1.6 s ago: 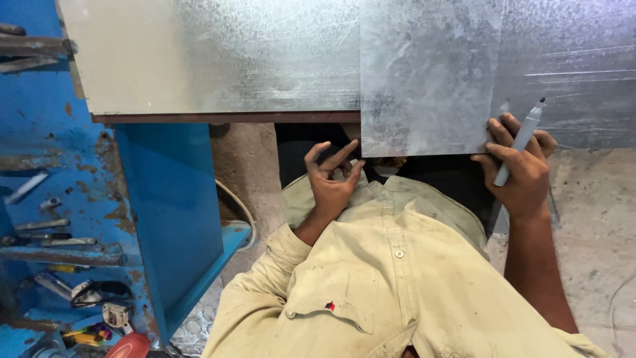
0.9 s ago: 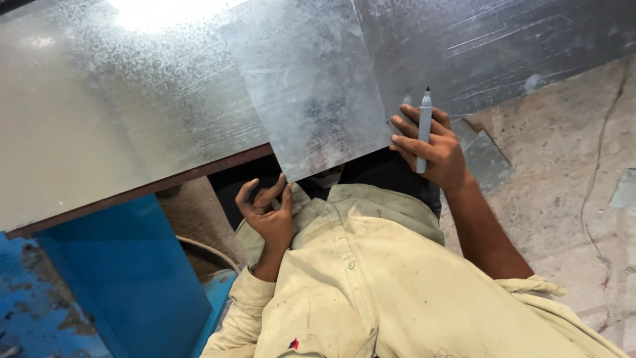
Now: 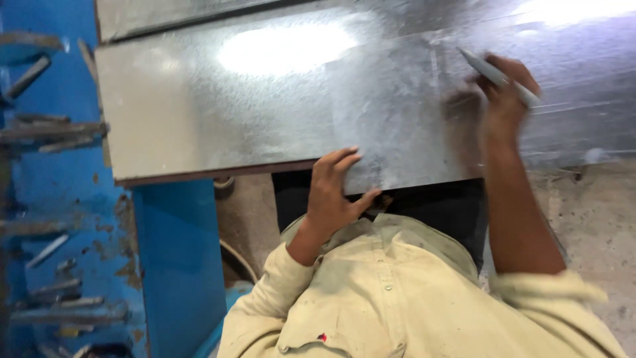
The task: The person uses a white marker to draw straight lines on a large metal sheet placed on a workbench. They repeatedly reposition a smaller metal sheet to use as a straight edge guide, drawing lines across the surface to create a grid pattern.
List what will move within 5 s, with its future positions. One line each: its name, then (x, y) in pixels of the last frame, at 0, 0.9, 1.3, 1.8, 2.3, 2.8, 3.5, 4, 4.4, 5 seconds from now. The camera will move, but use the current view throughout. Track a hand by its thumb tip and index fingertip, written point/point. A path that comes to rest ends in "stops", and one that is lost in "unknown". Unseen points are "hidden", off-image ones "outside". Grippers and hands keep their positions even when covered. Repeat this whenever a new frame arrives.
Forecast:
white marker pen: (500, 78) (462, 47) (475, 52) (479, 180) (474, 175) (583, 158) (487, 174) (434, 177) (429, 177) (423, 170)
small rectangular metal sheet: (388, 117) (388, 110) (388, 110) (388, 110) (388, 110) (388, 110) (388, 110) (288, 122) (379, 112) (385, 105)
long galvanized metal sheet: (517, 94) (517, 94) (517, 94) (517, 94) (517, 94) (517, 94) (461, 95) (438, 100) (449, 90) (449, 90)
left hand: (376, 190)/(355, 155) (400, 191)/(405, 143) (400, 191)/(405, 143) (403, 187)/(408, 137) (404, 184)/(408, 135) (328, 174)/(335, 181) (277, 183)/(282, 182) (297, 129)/(251, 114) (374, 164)/(336, 122) (343, 194)/(326, 145)
right hand: (508, 70)/(493, 64) (444, 38)/(444, 40) (459, 43)/(453, 43) (464, 163)/(464, 156) (458, 160)/(459, 154) (555, 168)/(571, 141) (484, 165)/(480, 159) (407, 181)/(419, 169) (412, 195)/(407, 165) (413, 177)/(399, 154)

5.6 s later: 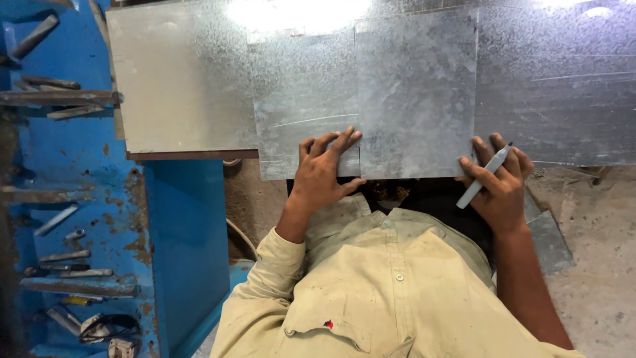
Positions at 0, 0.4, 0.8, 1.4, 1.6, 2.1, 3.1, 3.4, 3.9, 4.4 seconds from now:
left hand: (363, 182)/(351, 127) (365, 175)/(350, 122) (363, 174)/(357, 132) (363, 173)/(361, 146) (363, 173)/(361, 149) (362, 171)/(360, 146) (359, 168)/(357, 148) (359, 169)/(358, 147) (358, 168)/(357, 143) (365, 165)/(350, 131)
right hand: (456, 174)/(461, 160) (455, 167)/(462, 156) (454, 167)/(462, 154) (469, 173)/(473, 164) (469, 173)/(472, 168) (468, 169)/(471, 164) (468, 164)/(471, 157) (468, 164)/(470, 157) (466, 163)/(471, 158) (467, 169)/(474, 162)

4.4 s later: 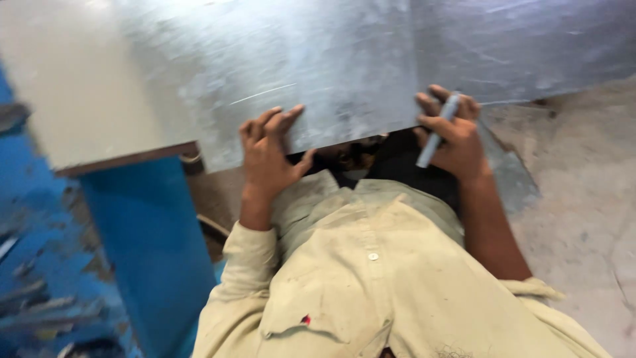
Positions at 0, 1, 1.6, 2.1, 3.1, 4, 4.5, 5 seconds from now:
white marker pen: (439, 129) (439, 126) (442, 128) (542, 91) outside (457, 136) (522, 119) (495, 131)
small rectangular metal sheet: (352, 58) (351, 58) (353, 54) (352, 72) stops
long galvanized metal sheet: (437, 42) (437, 42) (437, 42) (437, 42) (437, 42) (437, 42) (437, 42) (411, 62)
left hand: (313, 146)/(288, 113) (312, 144)/(287, 114) (314, 149)/(286, 118) (326, 148)/(287, 98) (383, 150)/(383, 86) (383, 156)/(390, 90) (371, 193)/(361, 178) (286, 162)/(302, 180)
right hand: (417, 131)/(422, 122) (415, 125)/(419, 121) (420, 125)/(424, 122) (534, 82)/(521, 63) outside (441, 118)/(444, 114) (497, 109)/(509, 90) unknown

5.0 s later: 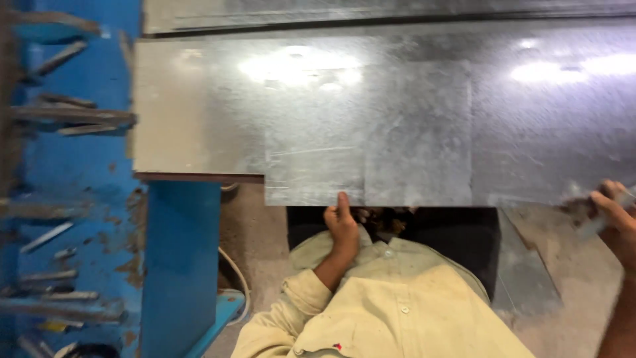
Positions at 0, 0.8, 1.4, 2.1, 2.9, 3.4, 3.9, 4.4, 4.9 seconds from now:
white marker pen: (552, 207) (510, 213) (461, 188) (467, 190) (495, 190) (495, 189) (495, 186) (504, 188) (498, 196)
small rectangular metal sheet: (417, 132) (417, 132) (342, 128) (426, 122) (429, 116) stops
long galvanized metal sheet: (482, 129) (438, 130) (442, 127) (418, 117) stops
left hand: (343, 190)/(352, 210) (256, 200)/(275, 212) (347, 135)/(306, 120) (376, 204)/(369, 148) (372, 192)/(375, 155) (372, 190)/(376, 154) stops

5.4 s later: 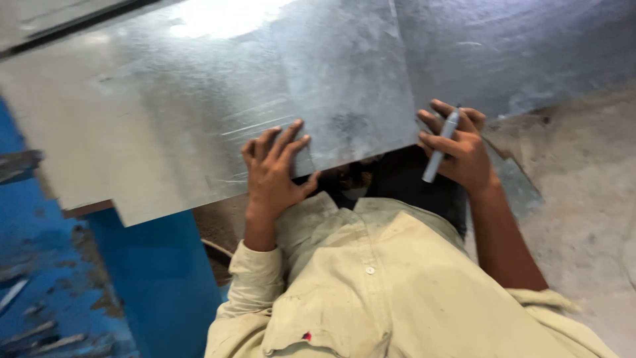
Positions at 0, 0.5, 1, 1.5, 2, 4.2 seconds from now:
white marker pen: (441, 145) (480, 92) (427, 8) (417, 20) (443, 102) hidden
long galvanized metal sheet: (348, 80) (348, 80) (348, 80) (348, 80) (348, 80) (273, 94)
left hand: (317, 171)/(305, 139) (323, 176)/(303, 131) (377, 173)/(389, 121) (374, 167)/(390, 121) (374, 161)/(394, 116) (199, 189)/(212, 197)
right hand: (421, 144)/(421, 137) (465, 84)/(449, 73) outside/(409, 9) (401, 9)/(408, 16) (426, 88)/(424, 84) unknown

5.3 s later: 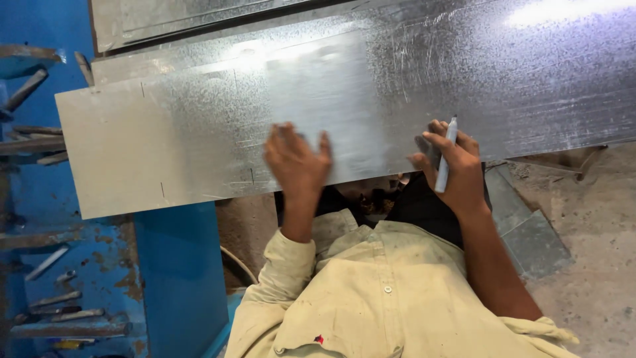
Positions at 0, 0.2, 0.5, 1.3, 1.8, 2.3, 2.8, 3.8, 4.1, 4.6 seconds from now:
white marker pen: (446, 155) (449, 167) (441, 173) (452, 173) (457, 178) (457, 177) (455, 176) (476, 179) (475, 178) (474, 174)
small rectangular metal sheet: (326, 109) (405, 104) (399, 107) (395, 108) (397, 110) (395, 106) (395, 105) (390, 105) stops
left hand: (320, 130)/(287, 122) (358, 159)/(338, 135) (366, 198)/(345, 148) (355, 191)/(340, 145) (355, 190)/(341, 148) (353, 189)/(339, 148) (351, 188)/(337, 146) (345, 182)/(343, 154) stops
right hand: (415, 156)/(427, 133) (417, 181)/(428, 147) (415, 183)/(419, 158) (416, 183)/(431, 157) (421, 182)/(436, 164) (421, 182)/(434, 163) (418, 181)/(433, 162) (446, 175)/(450, 162) stops

